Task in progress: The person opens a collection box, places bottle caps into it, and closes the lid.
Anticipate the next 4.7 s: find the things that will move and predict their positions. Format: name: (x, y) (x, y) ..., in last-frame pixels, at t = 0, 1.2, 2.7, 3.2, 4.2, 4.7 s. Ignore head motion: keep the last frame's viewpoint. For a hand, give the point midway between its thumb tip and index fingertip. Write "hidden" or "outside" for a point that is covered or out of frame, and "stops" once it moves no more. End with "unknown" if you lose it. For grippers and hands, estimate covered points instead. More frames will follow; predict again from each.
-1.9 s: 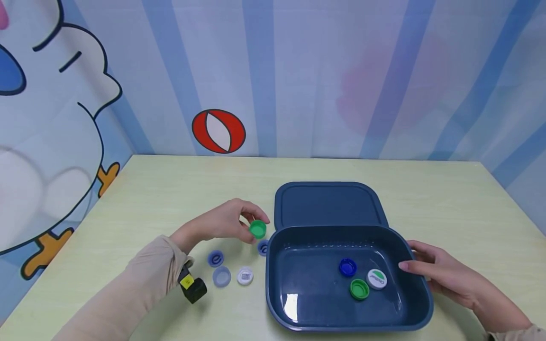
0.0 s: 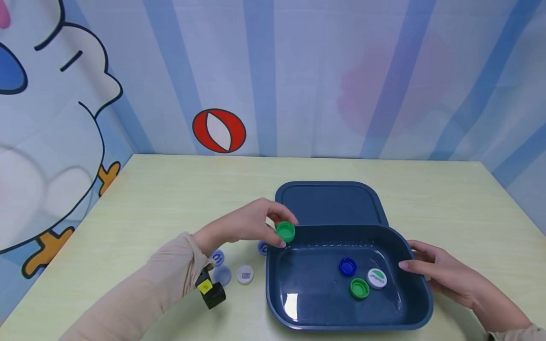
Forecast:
green bottle cap: (286, 231) (309, 241) (338, 255) (346, 263) (348, 272) (344, 275)
left hand: (289, 230) (310, 239) (337, 252) (344, 259) (343, 268) (339, 271)

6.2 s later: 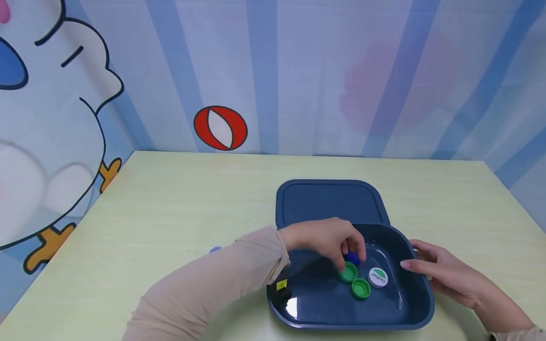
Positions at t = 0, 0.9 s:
left hand: (347, 259) (324, 244)

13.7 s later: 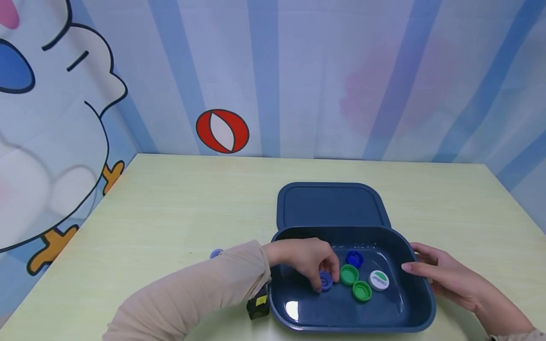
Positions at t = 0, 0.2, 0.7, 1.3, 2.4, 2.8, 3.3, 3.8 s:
left hand: (323, 277) (323, 277) (323, 264) (307, 252) (270, 244) (252, 242) (237, 242) (226, 245)

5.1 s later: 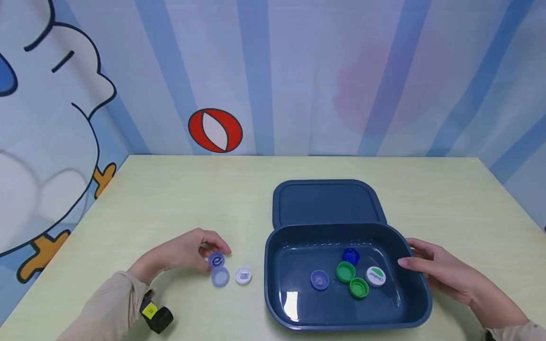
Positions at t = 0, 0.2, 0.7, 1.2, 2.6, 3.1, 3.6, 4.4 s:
pale blue bottle cap with logo: (217, 260) (217, 261) (217, 261) (218, 257) (233, 256) (243, 268) (252, 278) (266, 282)
left hand: (225, 255) (225, 257) (225, 259) (226, 255) (243, 252) (252, 264) (260, 275) (273, 280)

